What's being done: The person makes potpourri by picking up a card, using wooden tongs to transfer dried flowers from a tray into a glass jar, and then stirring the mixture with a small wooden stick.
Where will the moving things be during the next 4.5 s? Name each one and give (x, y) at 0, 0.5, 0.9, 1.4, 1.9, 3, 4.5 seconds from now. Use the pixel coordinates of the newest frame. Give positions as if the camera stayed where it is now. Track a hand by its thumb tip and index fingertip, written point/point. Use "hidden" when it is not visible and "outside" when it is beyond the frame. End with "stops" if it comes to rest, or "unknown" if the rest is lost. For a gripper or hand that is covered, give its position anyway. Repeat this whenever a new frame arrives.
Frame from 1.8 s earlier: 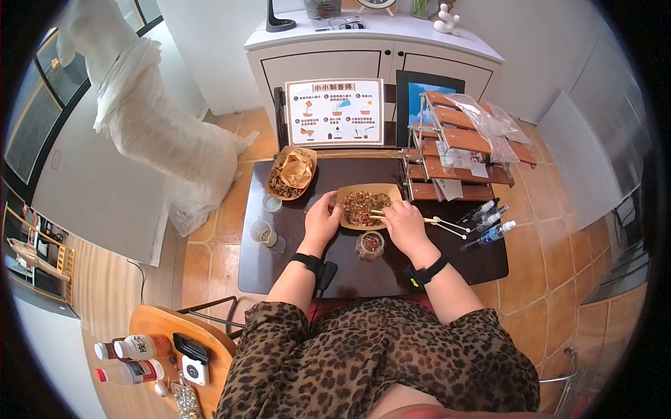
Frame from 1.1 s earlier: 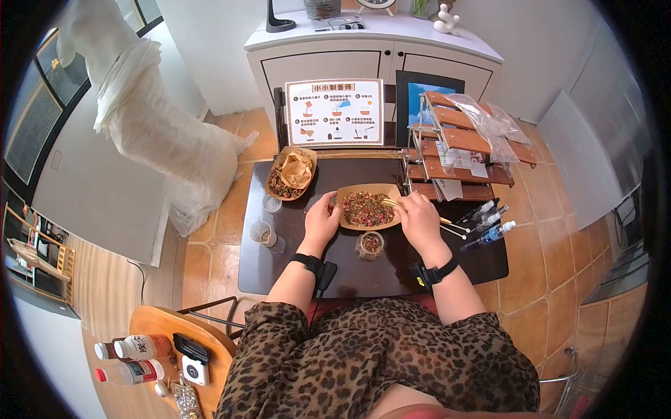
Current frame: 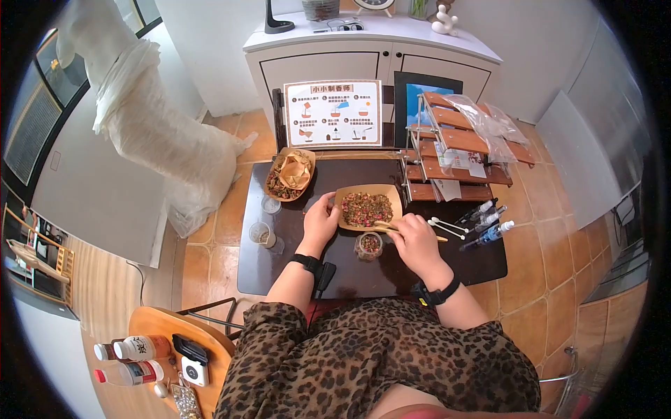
wooden tongs: (394, 227) (389, 212) (390, 211) (397, 206) (386, 240) (392, 210) (389, 240)
right hand: (392, 235)/(394, 226) (388, 217)/(391, 215) (390, 212)/(392, 212) (396, 209)/(399, 206) (384, 244)/(386, 239) (390, 215)/(394, 212) (387, 244)/(389, 238)

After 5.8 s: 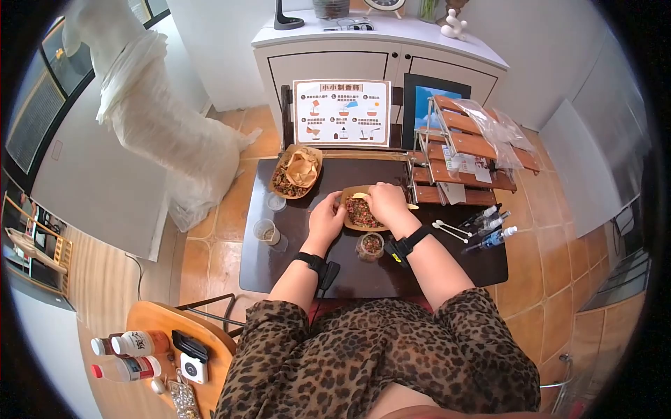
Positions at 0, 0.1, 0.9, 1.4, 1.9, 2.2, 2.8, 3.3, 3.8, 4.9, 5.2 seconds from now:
wooden tongs: (371, 198) (369, 200) (398, 204) (403, 209) (400, 211) (399, 210) (404, 208) (404, 224) (409, 217) (397, 212) (400, 209)
right hand: (367, 198)/(373, 198) (364, 201)/(370, 199) (396, 207)/(398, 203) (401, 212)/(403, 207) (399, 212)/(401, 209) (398, 212)/(401, 209) (403, 211)/(405, 208) (404, 228)/(404, 222) (407, 221)/(409, 214) (396, 213)/(398, 213) (400, 211)/(402, 208)

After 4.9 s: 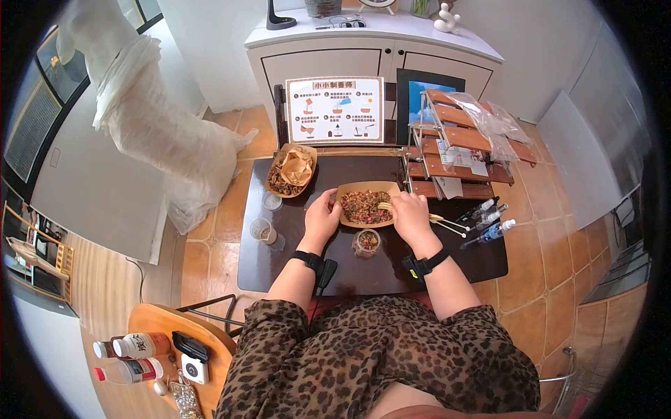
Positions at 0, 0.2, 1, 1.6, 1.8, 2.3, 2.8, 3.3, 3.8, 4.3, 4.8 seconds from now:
wooden tongs: (393, 207) (396, 204) (392, 225) (395, 208) (387, 204) (388, 207) (395, 205) (395, 214) (398, 211) (384, 209) (384, 210)
right hand: (392, 209)/(394, 209) (396, 206)/(398, 204) (392, 230)/(394, 222) (392, 212)/(394, 207) (385, 207)/(389, 204) (386, 208)/(389, 206) (395, 208)/(397, 203) (395, 222)/(396, 213) (397, 217)/(399, 209) (382, 213)/(384, 209) (383, 212)/(385, 211)

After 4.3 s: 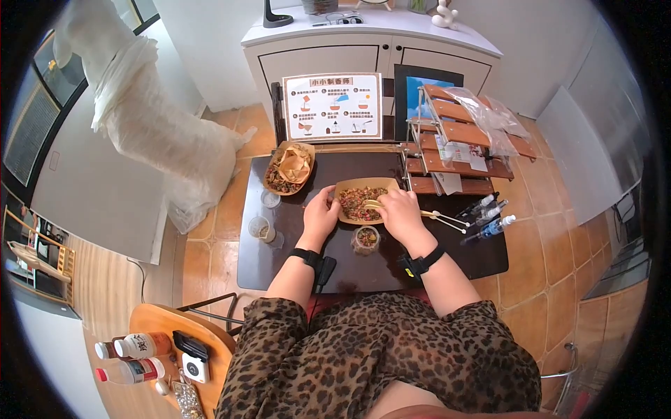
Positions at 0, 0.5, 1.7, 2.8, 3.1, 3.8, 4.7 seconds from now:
wooden tongs: (383, 205) (383, 206) (404, 210) (408, 196) (406, 197) (406, 198) (396, 201)
left hand: (337, 200)/(334, 188) (337, 200)/(335, 188) (338, 199)/(335, 187) (336, 195)/(333, 193) (337, 205)/(333, 202) (339, 220)/(331, 210) (329, 210)/(328, 209)
right hand: (381, 210)/(383, 206) (382, 208)/(384, 208) (405, 218)/(408, 207) (402, 203)/(402, 200) (401, 204)/(402, 200) (401, 203)/(399, 205) (393, 205)/(397, 202)

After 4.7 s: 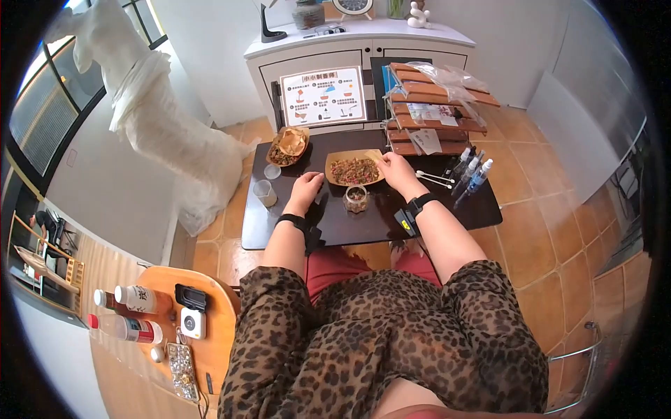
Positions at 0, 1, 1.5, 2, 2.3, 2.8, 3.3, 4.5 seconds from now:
wooden tongs: (380, 160) (379, 156) (386, 166) (388, 167) (390, 162) (378, 167) (374, 172) (374, 176)
left hand: (322, 174)/(322, 175) (317, 162)/(317, 161) (326, 174)/(324, 175) stops
right hand: (376, 163)/(381, 163) (375, 159)/(381, 157) (378, 169)/(387, 166) (379, 169)/(387, 170) (387, 162)/(391, 165) (377, 170)/(382, 167) (372, 173)/(377, 172) (372, 179)/(377, 175)

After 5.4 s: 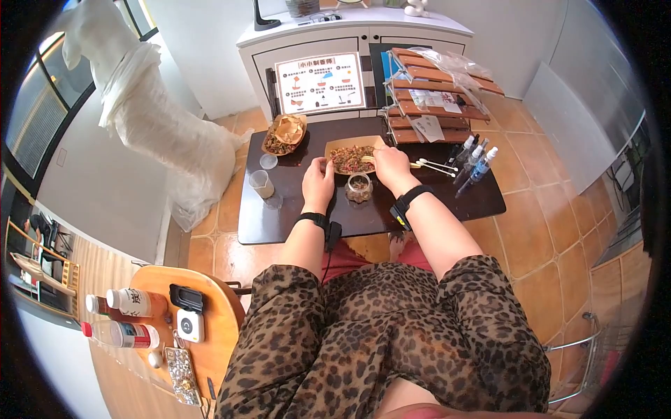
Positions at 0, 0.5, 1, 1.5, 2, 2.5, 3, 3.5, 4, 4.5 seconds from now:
wooden tongs: (375, 159) (377, 155) (373, 173) (389, 157) (400, 158) (397, 159) (405, 164) stops
small wooden stick with white tips: (439, 164) (439, 164) (439, 164) (439, 164) (439, 164) (439, 164) (432, 163) (432, 154) (385, 138) (349, 151)
left hand: (330, 162)/(324, 161) (330, 162)/(324, 161) (331, 163)/(324, 161) (331, 163)/(324, 162) (331, 163)/(325, 161) (332, 163)/(325, 159) (331, 162)/(324, 159) (329, 161)/(323, 159) (349, 140)/(353, 143) (324, 154)/(327, 161)
right hand: (378, 160)/(378, 161) (376, 157)/(380, 157) (373, 177)/(376, 171) (387, 162)/(388, 154) (400, 163)/(401, 154) (400, 161)/(398, 154) (436, 166)/(434, 165) (434, 158)/(435, 153) (385, 135)/(385, 136) (431, 154)/(433, 160)

